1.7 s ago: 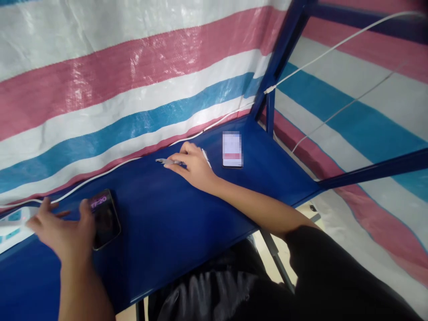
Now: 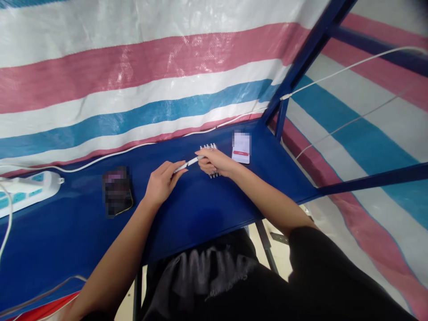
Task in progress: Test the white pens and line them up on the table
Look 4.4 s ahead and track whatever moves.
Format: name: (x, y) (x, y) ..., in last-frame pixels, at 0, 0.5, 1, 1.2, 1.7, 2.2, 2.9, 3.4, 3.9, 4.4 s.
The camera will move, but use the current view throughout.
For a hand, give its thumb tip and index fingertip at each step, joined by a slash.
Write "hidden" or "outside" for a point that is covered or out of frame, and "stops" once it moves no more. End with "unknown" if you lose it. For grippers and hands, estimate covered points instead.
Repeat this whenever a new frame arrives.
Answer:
white pen with grey grip: (190, 163) (198, 167) (194, 170) (195, 166) (196, 166) (202, 168) (199, 170) (193, 166) (193, 166) (191, 163)
left hand: (186, 171)/(185, 163) (189, 171)/(190, 175) (185, 172)/(184, 185) (186, 171)/(188, 179) (191, 174)/(189, 171) (195, 172)/(196, 186) (196, 175)/(192, 188) (187, 171)/(188, 179) (185, 169)/(186, 175) (188, 172)/(189, 171)
right hand: (194, 152)/(210, 159) (196, 156)/(214, 165) (191, 158)/(211, 168) (191, 157)/(213, 166) (196, 158)/(210, 164) (194, 158)/(214, 167) (196, 161)/(212, 170) (198, 165)/(206, 166) (198, 159)/(206, 163) (200, 155)/(202, 152)

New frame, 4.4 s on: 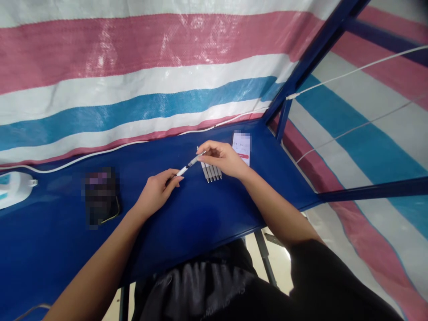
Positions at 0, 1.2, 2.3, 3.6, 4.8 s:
left hand: (182, 177)/(184, 176) (182, 177)/(184, 178) (169, 164)/(164, 161) (189, 149)/(184, 144) (190, 153)/(188, 151)
right hand: (196, 159)/(198, 156) (191, 167)/(203, 169) (194, 149)/(204, 170) (214, 161)/(220, 167) (209, 168)/(216, 172)

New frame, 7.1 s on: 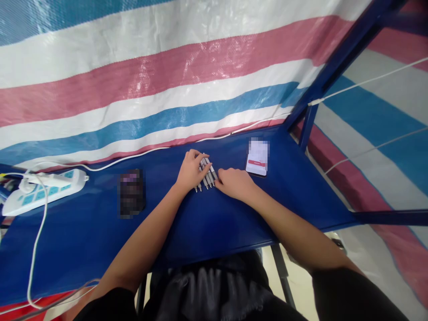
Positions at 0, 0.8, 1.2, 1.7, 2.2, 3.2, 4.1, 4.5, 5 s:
white pen with grey grip: (215, 175) (218, 161) (209, 171) (199, 172) (204, 164) (205, 154) (204, 154) (203, 159) (207, 162)
left hand: (209, 163)/(209, 157) (200, 155)/(200, 150) (202, 171)/(202, 164) (196, 171)/(198, 176) (193, 168)/(196, 172) (195, 169)/(195, 170) (194, 168)/(196, 170) (199, 171)/(200, 176) (200, 173)/(200, 175)
right hand: (217, 179)/(221, 179) (221, 157)/(230, 167) (209, 155)/(229, 174) (208, 168)/(220, 178) (212, 164)/(218, 168) (228, 143)/(228, 138) (223, 146)/(225, 143) (217, 154)/(217, 150) (214, 170)/(218, 170)

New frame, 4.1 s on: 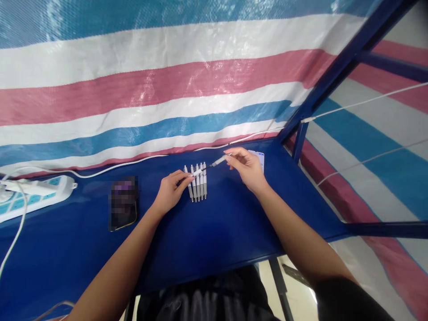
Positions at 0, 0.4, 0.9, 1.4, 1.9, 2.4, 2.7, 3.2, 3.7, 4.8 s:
white pen with grey grip: (209, 167) (208, 173) (209, 176) (208, 179) (209, 182) (214, 190) (216, 200) (211, 178) (220, 183) (222, 176)
left hand: (193, 178)/(195, 179) (199, 181)/(199, 186) (200, 183)/(199, 185) (198, 184)/(198, 185) (201, 186)/(201, 188) (206, 196)/(205, 195) (215, 204)/(216, 198) (199, 178)/(195, 168) (197, 180)/(197, 175) (201, 183)/(203, 182)
right hand: (224, 157)/(225, 154) (218, 165)/(218, 161) (214, 180)/(218, 181) (215, 175)/(220, 179) (214, 178)/(220, 185) (218, 196)/(222, 197) (215, 211)/(209, 201) (209, 176)/(202, 169) (216, 180)/(210, 163) (218, 170)/(218, 155)

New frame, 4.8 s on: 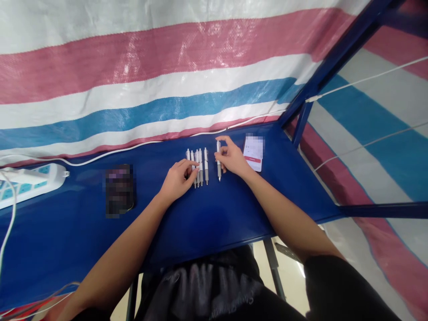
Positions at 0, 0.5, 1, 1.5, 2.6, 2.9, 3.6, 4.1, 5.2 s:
white pen with grey grip: (191, 169) (191, 169) hidden hidden (185, 165) (185, 165) (191, 158) (189, 157) (206, 153)
white pen with grey grip: (219, 161) (222, 161) (223, 159) (227, 158) (217, 162) (220, 160) (227, 166) stops
left hand: (197, 169)/(199, 168) (197, 163)/(190, 160) (208, 159)/(200, 160) (211, 152)/(205, 157) (185, 156)/(184, 151) (185, 156)/(186, 147) (187, 154)/(188, 148) (183, 147)/(186, 148) (197, 158)/(195, 164)
right hand: (215, 155)/(215, 139) (218, 154)/(218, 140) (218, 152)/(219, 137) (222, 150)/(223, 136) (213, 155)/(213, 142) (215, 150)/(215, 136) (197, 165)/(210, 178) (201, 163)/(208, 171) (214, 146)/(212, 143)

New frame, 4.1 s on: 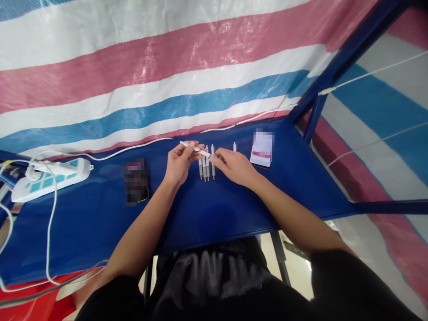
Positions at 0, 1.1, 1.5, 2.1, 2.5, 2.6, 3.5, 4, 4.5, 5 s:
white pen with grey grip: (200, 152) (216, 148) (213, 151) (214, 149) (213, 145) (213, 145) (210, 150) (212, 151) (212, 150) (230, 155)
left hand: (195, 142)/(197, 143) (207, 153)/(205, 159) (201, 149)/(200, 161) (205, 151)/(204, 155) (204, 151)/(201, 152) (203, 150)/(201, 152) (202, 149)/(200, 152) (202, 149)/(199, 150) (203, 146)/(200, 149) (230, 146)/(224, 146)
right hand: (211, 157)/(218, 165) (223, 141)/(222, 138) (222, 149)/(220, 148) (229, 139)/(229, 130) (239, 129)/(243, 123) (238, 131)/(242, 124) (222, 148)/(227, 150) (222, 144)/(226, 152) (220, 145)/(233, 160) (225, 152)/(222, 140)

